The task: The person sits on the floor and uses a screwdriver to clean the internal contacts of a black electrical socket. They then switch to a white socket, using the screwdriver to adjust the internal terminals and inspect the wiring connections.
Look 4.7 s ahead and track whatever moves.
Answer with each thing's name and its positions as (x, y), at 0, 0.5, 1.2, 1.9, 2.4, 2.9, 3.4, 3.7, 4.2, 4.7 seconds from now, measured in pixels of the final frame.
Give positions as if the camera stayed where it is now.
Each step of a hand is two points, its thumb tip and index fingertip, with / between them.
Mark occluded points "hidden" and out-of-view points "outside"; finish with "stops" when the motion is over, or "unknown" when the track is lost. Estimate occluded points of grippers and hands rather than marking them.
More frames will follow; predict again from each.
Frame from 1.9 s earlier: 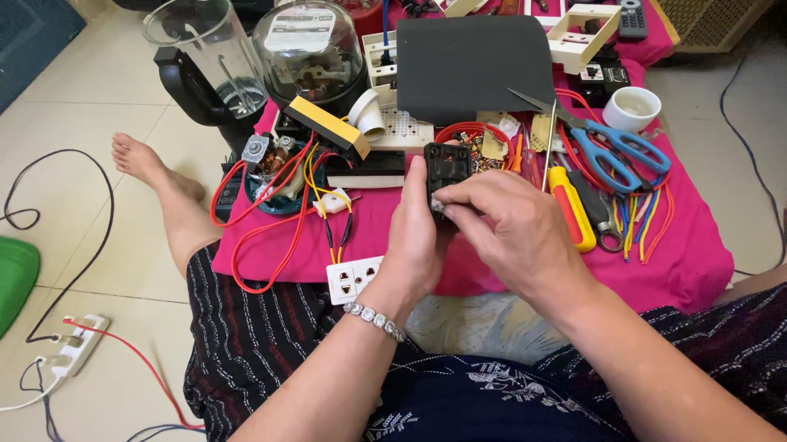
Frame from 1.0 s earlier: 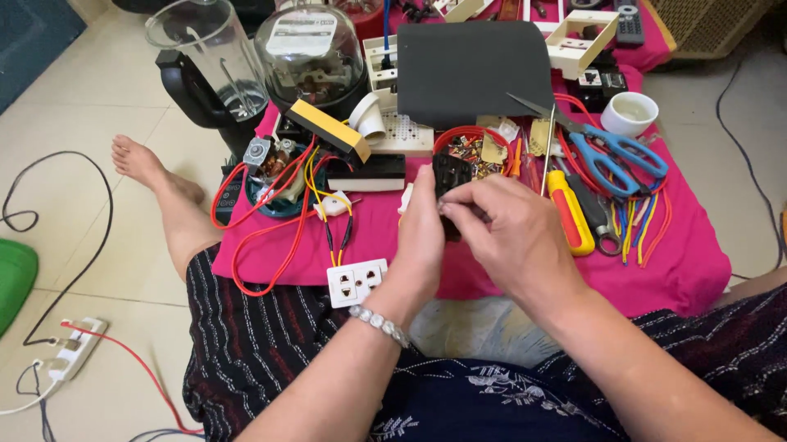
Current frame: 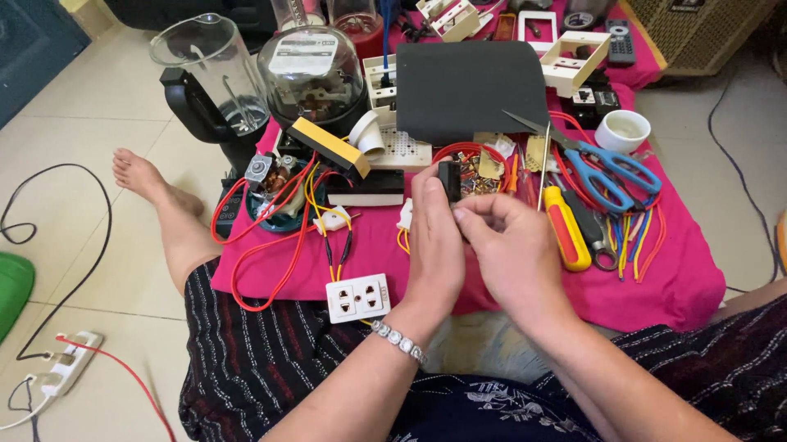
black socket base: (450, 187) (437, 192) (446, 199) (453, 199) (460, 200) (466, 208) (462, 212) (473, 221) (466, 220) (469, 200)
small grey cleaning wad: (476, 194) (510, 178) (492, 178) (460, 192) (457, 200) (462, 199) (460, 193) (470, 202) (458, 197) hidden
left hand: (433, 186)/(450, 163) (396, 169)/(445, 169) (406, 165)/(455, 174) (423, 166)/(455, 184) (439, 181)/(463, 167) (437, 186)/(467, 191) (445, 175)/(469, 190) (455, 195)/(481, 201) (443, 177)/(475, 197) (460, 198)/(473, 184)
right hand: (457, 220)/(451, 213) (523, 175)/(519, 182) (501, 176)/(505, 160) (468, 201)/(472, 193) (460, 213)/(462, 205) (466, 204)/(470, 195) (459, 201)/(461, 192) (470, 203)/(470, 187) (463, 205)/(464, 192) (478, 206)/(475, 208)

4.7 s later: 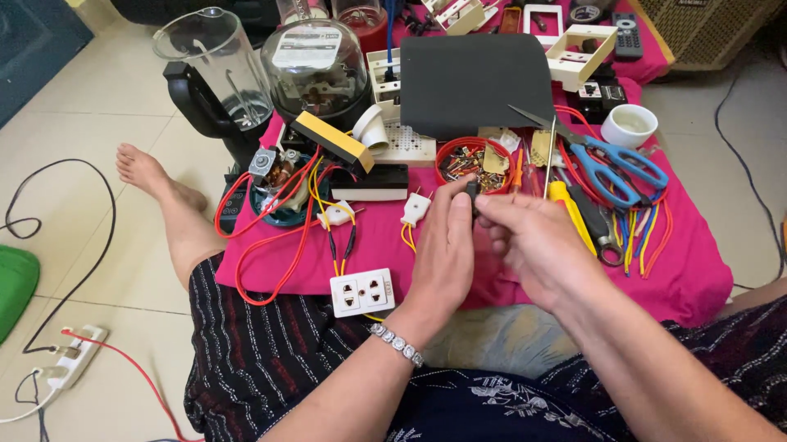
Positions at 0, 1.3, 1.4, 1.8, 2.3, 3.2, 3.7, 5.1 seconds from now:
black socket base: (472, 196) (460, 207) (461, 207) (468, 208) (478, 201) (468, 216) (475, 215) (461, 216)
small grey cleaning wad: hidden (476, 194) (474, 193) (483, 197) (483, 196) (481, 191) (480, 197) (569, 163)
left hand: (463, 194)/(476, 180) (421, 174)/(461, 188) (426, 174)/(464, 189) (456, 180)/(470, 177) (467, 186)/(479, 198) (449, 189)/(470, 192) (464, 193)/(482, 198) (431, 194)/(474, 194)
right hand: (481, 202)/(478, 205) (488, 202)/(488, 193) (482, 202)/(486, 180) (491, 200)/(489, 193) (490, 212)/(488, 198) (488, 195)/(488, 200) (483, 197)/(486, 200) (573, 163)/(576, 171)

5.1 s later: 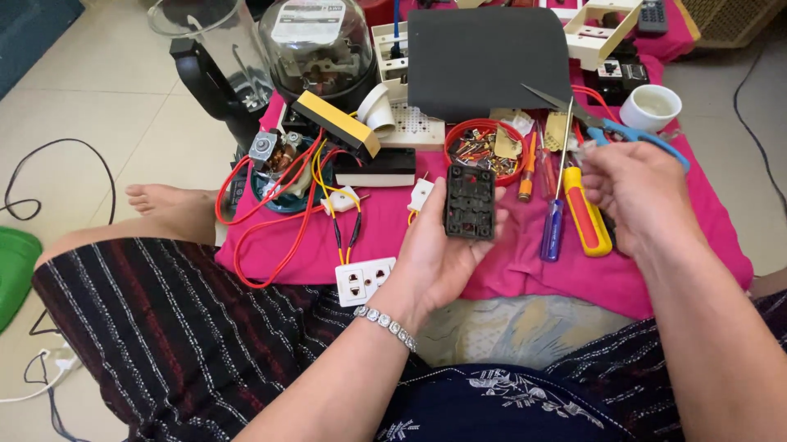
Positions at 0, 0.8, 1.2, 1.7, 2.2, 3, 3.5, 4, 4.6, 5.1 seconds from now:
black socket base: (470, 203) (479, 188) (479, 185) (485, 192) (493, 185) (489, 186) (464, 156) (416, 142) (384, 133) (454, 172)
white socket cover: (364, 281) (364, 281) (364, 281) (364, 281) (364, 281) (364, 281) (364, 281) (335, 275) (470, 189) (498, 159)
left hand: (439, 179)/(485, 179) (455, 168)/(463, 155) (466, 176)/(464, 164) (459, 179)/(468, 176) (473, 186)/(471, 180) (471, 185)/(470, 181) (442, 160)/(446, 163) (401, 146)/(399, 144) (367, 134)/(367, 134) (444, 172)/(443, 161)
right hand: (591, 148)/(593, 156) (498, 188)/(493, 178) (506, 178)/(495, 175) (509, 183)/(504, 182) (519, 176)/(514, 171) (514, 182)/(507, 175) (459, 225)/(460, 224) (400, 310)/(398, 276) (493, 192)/(489, 179) (527, 164)/(525, 157)

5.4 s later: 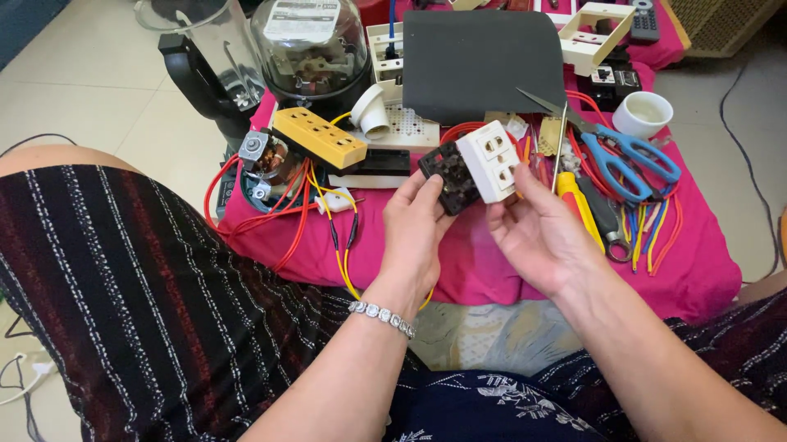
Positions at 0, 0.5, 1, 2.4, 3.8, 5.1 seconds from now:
black socket base: (449, 176) (444, 178) (443, 176) hidden (346, 147) (367, 152)
white socket cover: (491, 162) (469, 175) (468, 180) (463, 166) (373, 145) (393, 152)
white plug with yellow wire: hidden hidden hidden hidden (443, 185) (395, 200)
red bowl of screws: (467, 136) (467, 136) (467, 136) (467, 136) (467, 136) (511, 129)
left hand: (439, 175)/(440, 163) (448, 160)/(449, 163) (455, 166)/(450, 165) (467, 169)/(451, 163) (382, 147)/(352, 141) (393, 160)/(381, 148)
right hand: (522, 161)/(514, 163) (489, 179)/(493, 176) (487, 174)/(486, 161) (488, 181)/(487, 161) (456, 205)/(459, 212) (535, 159)/(534, 147)

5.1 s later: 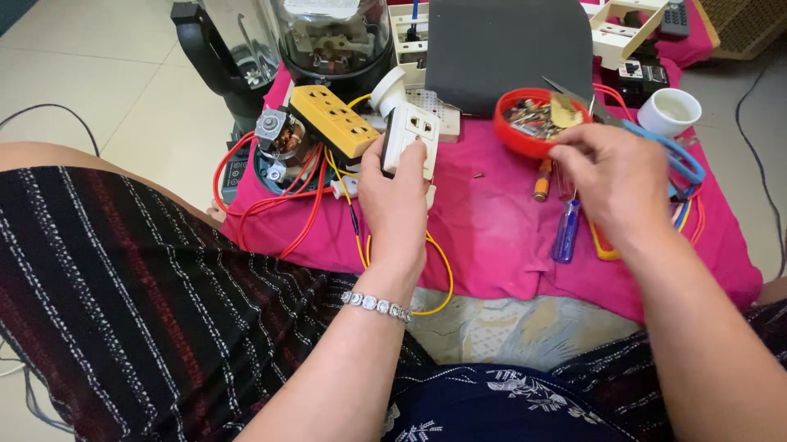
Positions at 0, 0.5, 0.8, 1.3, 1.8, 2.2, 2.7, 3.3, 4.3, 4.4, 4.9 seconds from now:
black socket base: (386, 139) (397, 145) (397, 146) (420, 162) (441, 177) (463, 189) (461, 186) hidden (445, 157) stops
white socket cover: (413, 140) (420, 147) (421, 148) (447, 158) (466, 177) (486, 196) (484, 192) (474, 161) stops
red bowl of screws: (541, 122) (522, 128) stops
small screw: (478, 174) (478, 174) (496, 161) (531, 134) (540, 137) (533, 142) (543, 141) (544, 142) (477, 165) stops
left hand: (415, 149)/(401, 135) (428, 150)/(399, 147) (432, 151)/(400, 147) (458, 160)/(430, 155) (473, 181)/(447, 169) (491, 208)/(469, 184) (489, 205)/(466, 181) (482, 172)/(452, 161) stops
right hand: (560, 154)/(560, 141) (493, 175)/(485, 173) (493, 182)/(490, 180) (535, 131)/(517, 136) (544, 135)/(530, 138) (540, 141)/(525, 145) (547, 141)/(533, 144) (552, 136)/(547, 139) (486, 171)/(488, 161) (484, 174)/(488, 164) (490, 159)/(503, 149)

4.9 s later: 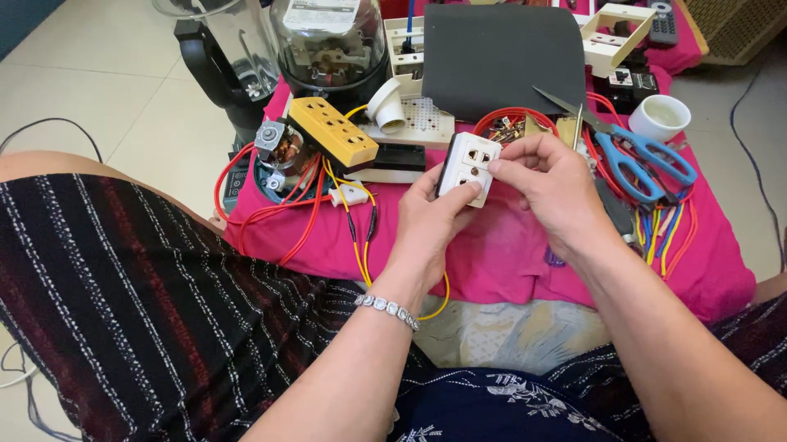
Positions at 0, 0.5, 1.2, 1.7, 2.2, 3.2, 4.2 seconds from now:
black socket base: (444, 165) (449, 168) (449, 165) (449, 163) (418, 165) (415, 164) (403, 159)
white socket cover: (470, 169) (475, 172) (470, 173) (474, 169) (440, 167) (437, 167) (426, 162)
blue-handled screwdriver: (577, 133) (577, 133) (577, 133) (577, 133) (568, 196) (604, 158) (619, 183)
clear red tester screwdriver: hidden hidden hidden hidden (562, 175) (562, 175) (552, 208)
left hand: (481, 186)/(452, 166) (487, 189)/(457, 171) (498, 192)/(462, 167) (495, 188)/(464, 161) (448, 176)/(431, 162) (446, 172)/(425, 163) (436, 170)/(416, 156)
right hand: (489, 167)/(502, 156) (480, 168)/(498, 163) (471, 172)/(492, 149) (476, 160)/(495, 142) (539, 230)/(580, 227) (554, 192)/(597, 211) (575, 250)/(566, 243)

